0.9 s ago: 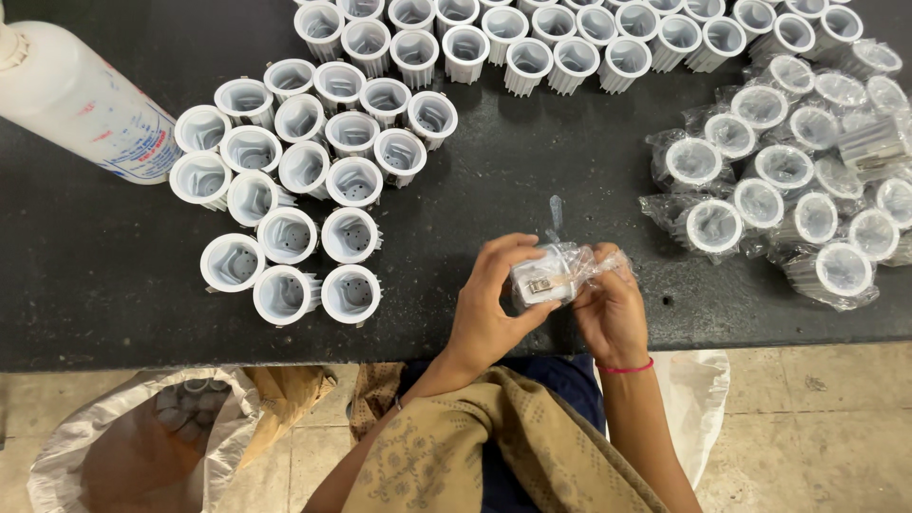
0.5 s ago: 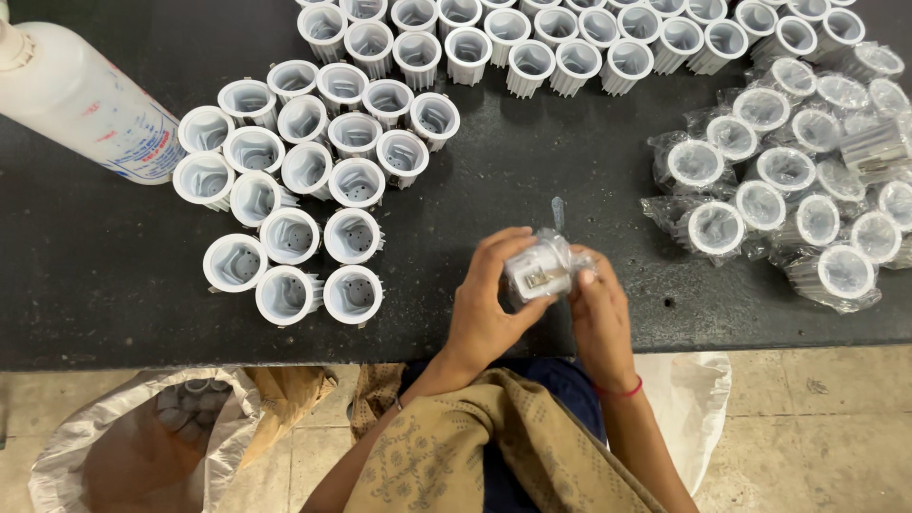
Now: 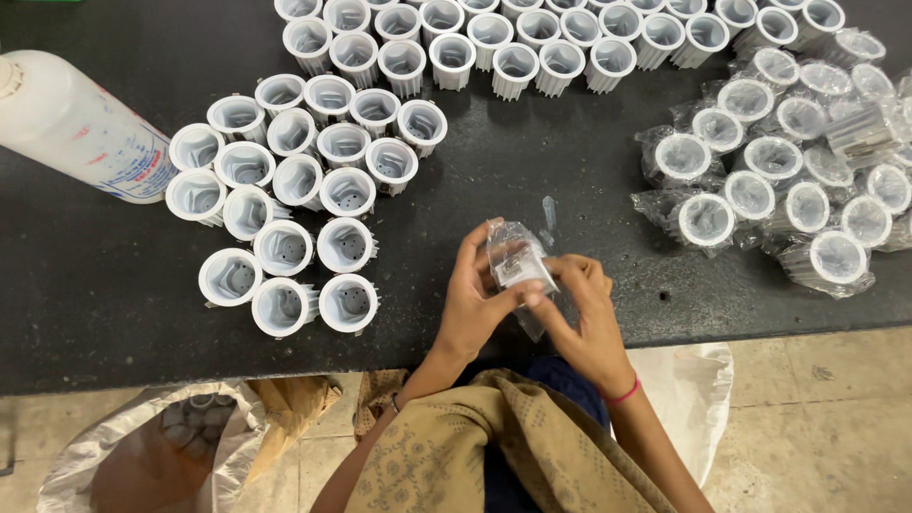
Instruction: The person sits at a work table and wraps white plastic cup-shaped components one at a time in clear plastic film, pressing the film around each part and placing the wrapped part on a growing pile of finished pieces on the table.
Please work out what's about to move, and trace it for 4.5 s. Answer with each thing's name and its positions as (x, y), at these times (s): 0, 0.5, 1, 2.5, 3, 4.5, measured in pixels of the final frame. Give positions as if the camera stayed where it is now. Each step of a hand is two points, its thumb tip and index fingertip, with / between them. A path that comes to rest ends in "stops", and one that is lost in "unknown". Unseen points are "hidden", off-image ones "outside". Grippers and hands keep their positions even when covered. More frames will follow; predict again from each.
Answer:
white plastic cup wrapped in clear film: (520, 268) (517, 222) (497, 148) (515, 162) (528, 147) hidden
left hand: (532, 287)/(500, 225) (498, 199)/(506, 186) (476, 140)/(514, 141) (486, 132)/(514, 138) (451, 136)/(473, 133) (516, 154)/(516, 146)
right hand: (528, 302)/(541, 264) (531, 233)/(531, 209) (571, 110)/(550, 120) (562, 131)/(554, 140) (481, 173)/(498, 145) (723, 378)/(701, 376)

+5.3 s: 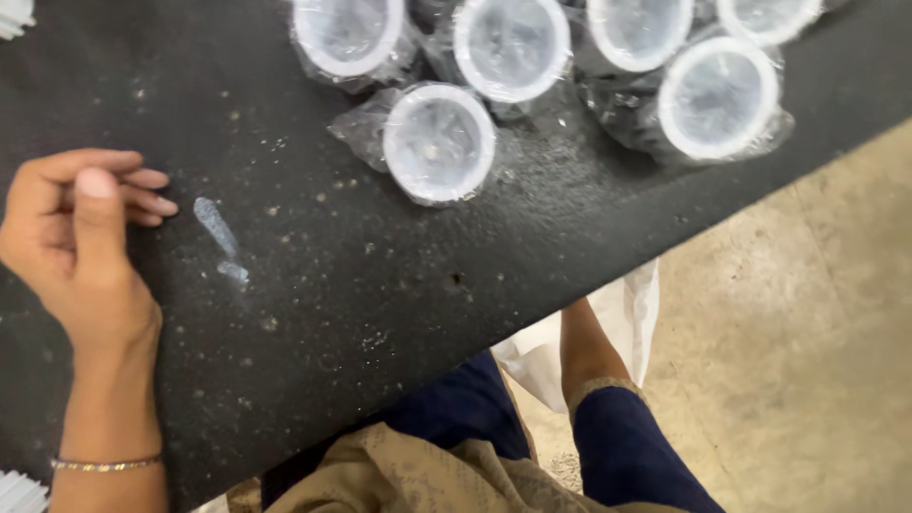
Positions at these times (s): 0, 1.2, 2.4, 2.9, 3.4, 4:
clear plastic film piece: hidden hidden (27, 189) (14, 212) (31, 192) (7, 161)
left hand: (98, 190)/(123, 189) (137, 137)/(170, 145) outside outside outside outside
right hand: (531, 251)/(549, 234) (506, 289)/(506, 278) outside outside (34, 53)/(42, 78) (29, 195)/outside

